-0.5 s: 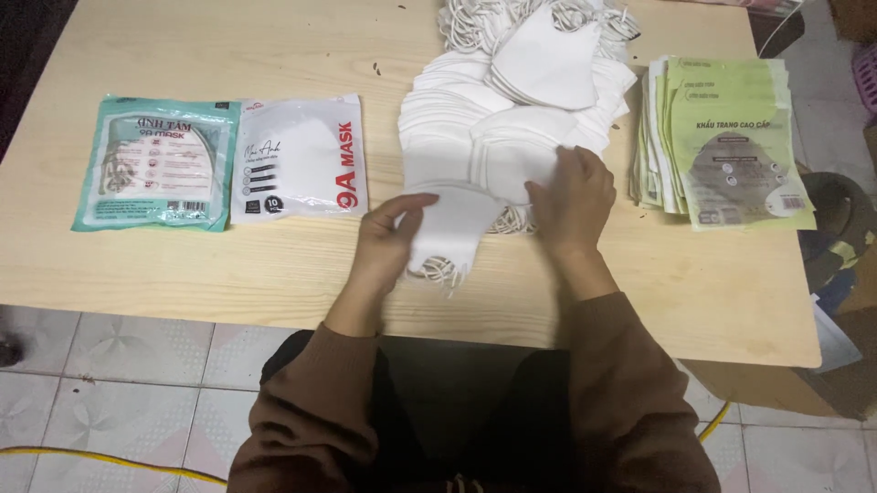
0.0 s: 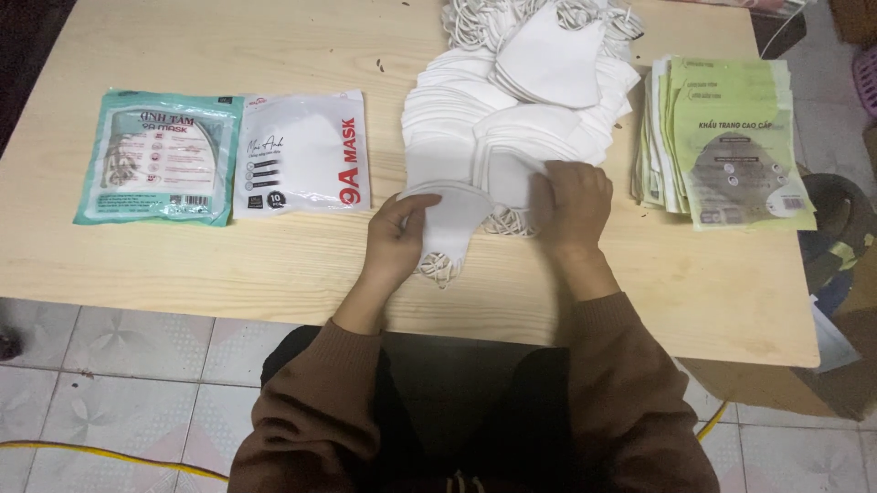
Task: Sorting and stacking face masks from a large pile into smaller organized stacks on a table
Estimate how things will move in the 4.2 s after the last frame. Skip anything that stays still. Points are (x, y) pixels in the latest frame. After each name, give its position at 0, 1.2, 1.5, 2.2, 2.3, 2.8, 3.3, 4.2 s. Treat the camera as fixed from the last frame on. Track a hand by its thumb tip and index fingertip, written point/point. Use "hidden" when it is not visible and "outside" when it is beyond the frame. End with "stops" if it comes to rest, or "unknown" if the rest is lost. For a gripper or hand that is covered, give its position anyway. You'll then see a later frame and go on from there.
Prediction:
small stack of white face masks: (444, 226) (454, 243) (455, 238) (442, 235) (443, 238) (455, 245) (461, 239) (443, 227)
white folded face mask: (515, 175) (464, 238) (462, 230) hidden hidden hidden hidden hidden
white folded face mask: hidden hidden (520, 171) (510, 203) (490, 220) (467, 239) (468, 231) (447, 218)
white folded face mask: hidden hidden hidden hidden hidden hidden (517, 172) (542, 166)
left hand: (419, 210)/(438, 198) (439, 209)/(443, 207) (430, 203)/(438, 200) (421, 203)/(428, 200) (422, 201)/(436, 204) (435, 204)/(445, 209) (427, 203)/(438, 203) (417, 200)/(424, 196)
right hand: (543, 180)/(550, 169) (490, 209)/(488, 195) (538, 186)/(571, 144) (558, 175)/(569, 167) (517, 198)/(524, 181) (488, 213)/(489, 204) (536, 188)/(563, 151) (580, 166)/(601, 160)

